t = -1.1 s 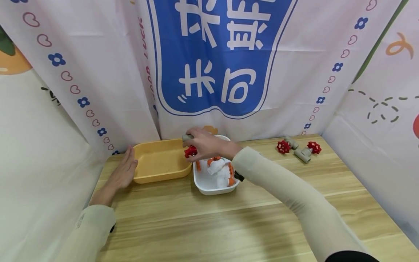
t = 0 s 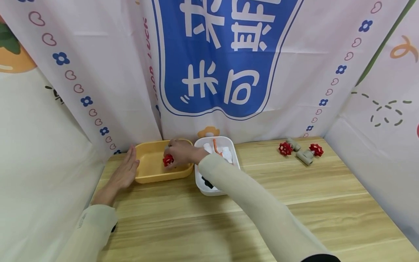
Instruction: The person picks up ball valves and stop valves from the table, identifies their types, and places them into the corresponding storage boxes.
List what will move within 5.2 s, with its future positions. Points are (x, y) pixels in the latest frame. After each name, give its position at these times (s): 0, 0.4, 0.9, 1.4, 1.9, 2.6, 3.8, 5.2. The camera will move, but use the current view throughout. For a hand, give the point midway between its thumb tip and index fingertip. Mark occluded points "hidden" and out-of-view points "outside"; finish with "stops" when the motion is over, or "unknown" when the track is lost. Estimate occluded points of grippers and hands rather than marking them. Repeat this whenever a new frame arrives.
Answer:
gray stop valve with red handwheel: (170, 154) (165, 157) (161, 162) (158, 164) (163, 164) stops
right hand: (160, 164) (158, 166) (154, 167) (147, 168) (148, 160) (154, 156) (173, 155) (200, 152)

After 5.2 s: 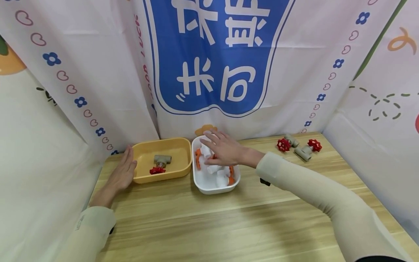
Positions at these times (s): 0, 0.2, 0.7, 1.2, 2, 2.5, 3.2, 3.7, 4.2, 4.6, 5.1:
right hand: (197, 151) (200, 152) (212, 151) (225, 151) (245, 150) (258, 149) (272, 146) (273, 146) (274, 146) (273, 145) (271, 143)

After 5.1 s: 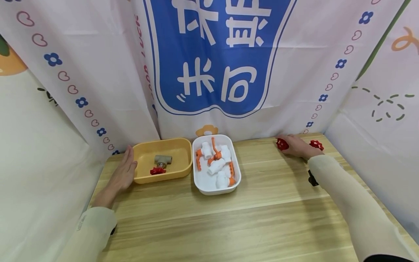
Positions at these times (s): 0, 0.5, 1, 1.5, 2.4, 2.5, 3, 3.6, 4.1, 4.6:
gray stop valve with red handwheel: (285, 143) (284, 142) (284, 143) (283, 144) (282, 143) (282, 142) (282, 141) (275, 140) (267, 140) (259, 141)
right hand: (273, 144) (271, 144) (271, 146) (270, 147) (269, 146) (269, 146) (267, 144) (260, 144) (253, 144) (244, 146)

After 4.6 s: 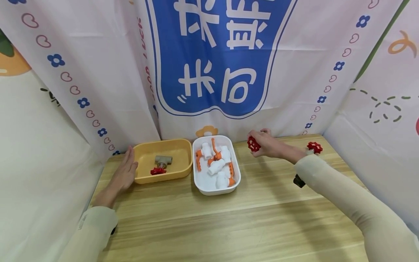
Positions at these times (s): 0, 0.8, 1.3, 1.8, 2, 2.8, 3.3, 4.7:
gray stop valve with red handwheel: (259, 141) (246, 141) (237, 142) (226, 142) (221, 144) (201, 146) (189, 148) (172, 152)
right hand: (244, 147) (232, 149) (224, 149) (213, 150) (207, 151) (188, 153) (176, 156) (160, 158)

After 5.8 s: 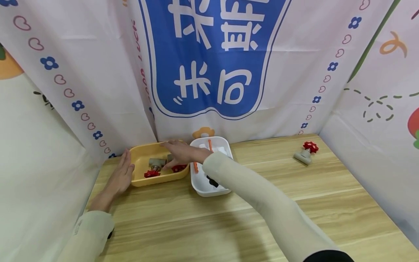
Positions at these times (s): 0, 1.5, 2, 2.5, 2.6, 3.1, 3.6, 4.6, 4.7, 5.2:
right hand: (156, 156) (197, 149) (221, 144) (239, 143) (243, 142) (256, 142) (268, 145) (289, 154) (291, 155) (295, 156)

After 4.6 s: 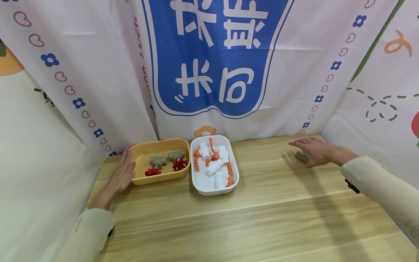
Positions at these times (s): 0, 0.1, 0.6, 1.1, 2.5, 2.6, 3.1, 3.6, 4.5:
gray stop valve with red handwheel: (304, 155) (304, 155) (304, 155) (304, 155) (303, 151) (302, 151) (297, 149) (296, 147) (278, 149)
right hand: (291, 154) (293, 154) (297, 156) (295, 157) (290, 155) (290, 155) (287, 153) (284, 150) (268, 149)

